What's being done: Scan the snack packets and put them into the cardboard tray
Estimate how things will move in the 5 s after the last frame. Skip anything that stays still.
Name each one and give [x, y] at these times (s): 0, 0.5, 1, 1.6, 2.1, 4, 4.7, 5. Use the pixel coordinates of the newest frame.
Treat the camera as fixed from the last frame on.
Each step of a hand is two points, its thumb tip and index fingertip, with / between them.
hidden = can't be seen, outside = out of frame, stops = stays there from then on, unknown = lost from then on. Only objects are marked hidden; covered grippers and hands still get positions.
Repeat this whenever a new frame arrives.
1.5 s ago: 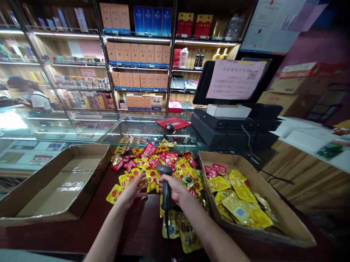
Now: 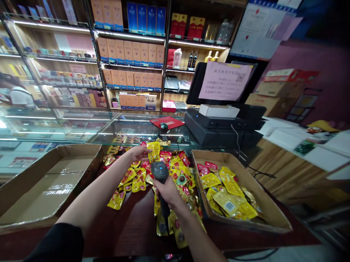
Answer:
black handheld barcode scanner: [161, 180] [161, 180] [161, 180] [179, 170] [228, 170] [161, 167] [169, 172] [169, 174]
small yellow snack packet: [154, 151] [155, 152] [155, 151] [159, 160] [205, 165] hidden hidden hidden
red snack packet: hidden hidden hidden hidden hidden [149, 169] [152, 179] [153, 171]
left hand: [154, 151]/[151, 149] [156, 151]/[151, 150] [153, 150]/[150, 149] [158, 160]/[155, 158] [201, 157]/[204, 159] [142, 166]/[144, 167] [153, 174]/[153, 171] [152, 166]/[150, 165]
right hand: [153, 179]/[155, 184] [152, 180]/[154, 185] [152, 180]/[155, 185] [174, 166]/[171, 163] [221, 163]/[219, 162] [153, 165]/[154, 164] [163, 172]/[161, 166] [164, 174]/[162, 168]

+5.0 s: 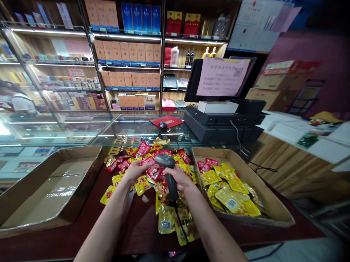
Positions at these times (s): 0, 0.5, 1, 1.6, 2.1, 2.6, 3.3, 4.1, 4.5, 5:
black handheld barcode scanner: [168, 172] [167, 174] [156, 178] [156, 178] [156, 177] [182, 172] [270, 189] [165, 162] [161, 161] [155, 165]
red snack packet: [153, 170] [155, 157] [153, 148] [154, 149] hidden hidden [236, 181] stops
small yellow snack packet: hidden hidden hidden hidden hidden hidden hidden [150, 162] [150, 162] [144, 169]
left hand: [152, 165]/[150, 164] [154, 156]/[150, 155] [154, 146]/[150, 145] [153, 147]/[151, 146] unknown
right hand: [163, 172]/[161, 167] [159, 173]/[158, 168] [146, 177]/[148, 179] [147, 177]/[149, 180] [146, 176]/[149, 179] [176, 168]/[175, 165] [262, 179]/[260, 174] [158, 160]/[158, 158] [154, 159]/[154, 158] [148, 164]/[146, 163]

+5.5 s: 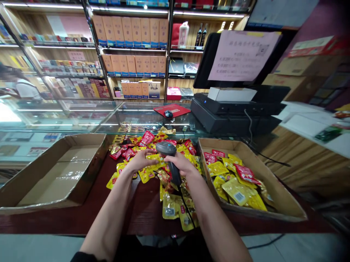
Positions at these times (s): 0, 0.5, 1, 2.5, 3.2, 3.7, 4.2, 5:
black handheld barcode scanner: [170, 159] [177, 165] [169, 169] [175, 165] [237, 173] [286, 190] [209, 202] [175, 168]
small yellow snack packet: [154, 158] [158, 144] [161, 137] [162, 140] [201, 161] [229, 172] stops
large gold snack packet: [188, 215] [188, 215] [188, 215] [188, 215] [188, 215] [188, 215] [193, 216] [162, 167]
large gold snack packet: [170, 206] [170, 206] [170, 206] [170, 206] [170, 206] [170, 206] [175, 207] [157, 172]
large gold snack packet: [180, 186] [180, 186] [180, 186] [180, 186] [180, 186] [180, 186] [180, 186] [159, 155]
left hand: [157, 161]/[155, 153] [161, 144]/[158, 143] [165, 138]/[162, 137] [165, 140]/[162, 140] [198, 144]/[204, 154] [213, 148]/[220, 158] [184, 219]/[187, 193] [161, 178]/[165, 163]
right hand: [165, 159]/[162, 155] [168, 163]/[167, 160] [160, 169]/[161, 172] [167, 163]/[169, 162] [229, 169]/[222, 162] [272, 182]/[263, 173] [209, 218]/[198, 197] [170, 166]/[169, 161]

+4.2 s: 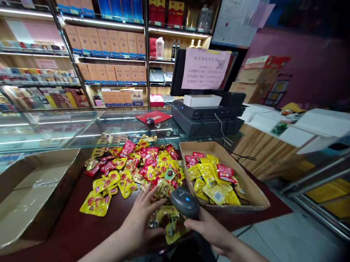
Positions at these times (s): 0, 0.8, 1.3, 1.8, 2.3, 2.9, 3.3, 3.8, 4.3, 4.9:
black handheld barcode scanner: [187, 207] [155, 176] [165, 178] [158, 172] [152, 185] [148, 205] [148, 206] [149, 206] [156, 192] [180, 171]
large gold snack packet: [176, 224] [145, 177] [145, 173] [141, 170] [139, 160] [140, 158] [140, 156] [140, 157] [140, 164] [159, 168]
large gold snack packet: [159, 218] [138, 183] [134, 195] stops
large gold snack packet: [163, 190] [141, 164] hidden hidden hidden hidden hidden hidden hidden hidden
left hand: [165, 231]/[167, 201] [142, 189]/[145, 173] [136, 173]/[137, 178] [138, 161]/[137, 164] [136, 157]/[134, 158] [139, 157]/[137, 156] [139, 155]/[135, 155] [140, 156]/[137, 156] [140, 159]/[137, 158] [156, 160]/[157, 161]
right hand: [187, 225]/[177, 204] [150, 175]/[149, 170] [159, 177]/[158, 170] [153, 171]/[150, 165] [144, 186]/[144, 179] [137, 205]/[139, 208] [137, 206]/[139, 206] [139, 205]/[141, 209] [146, 192]/[146, 187] [174, 165]/[170, 164]

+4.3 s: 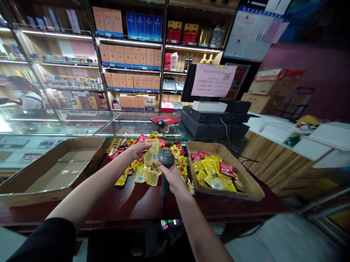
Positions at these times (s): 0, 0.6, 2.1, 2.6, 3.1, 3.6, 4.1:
black handheld barcode scanner: [166, 167] [186, 156] hidden [168, 179] [170, 173] [167, 161] [167, 157]
large gold snack packet: [152, 153] [167, 157] [193, 151] stops
large gold snack packet: [146, 176] [146, 176] [146, 176] [146, 176] [152, 180] [153, 172] [155, 145]
left hand: [154, 146]/[151, 146] [167, 147]/[167, 149] [138, 159]/[141, 158] [139, 168]/[139, 165] [149, 176]/[149, 174] [155, 166]/[152, 170] [157, 143]/[156, 144]
right hand: [159, 166]/[159, 164] [181, 151]/[178, 150] unknown

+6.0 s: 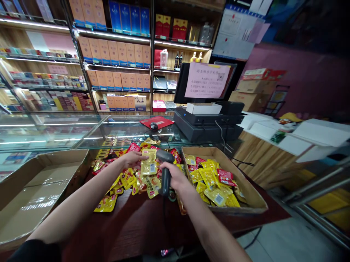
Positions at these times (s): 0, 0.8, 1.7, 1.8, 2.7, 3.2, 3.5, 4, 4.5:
black handheld barcode scanner: [165, 168] [233, 164] [172, 185] [167, 187] [159, 191] [161, 182] [161, 179] [158, 183] [154, 186]
large gold snack packet: [149, 162] [215, 166] stops
large gold snack packet: [152, 186] [152, 186] [152, 186] [152, 186] [140, 196] [146, 182] [147, 167] [146, 153] [146, 153]
left hand: [149, 158]/[148, 158] [197, 142]/[203, 152] [130, 178]/[140, 181] [130, 181]/[140, 184] [142, 195]/[143, 188] [145, 180]/[145, 176] [145, 165]/[144, 165] [147, 150]/[145, 150] [148, 151]/[145, 151]
right hand: [160, 167]/[158, 164] [226, 157]/[224, 155] unknown

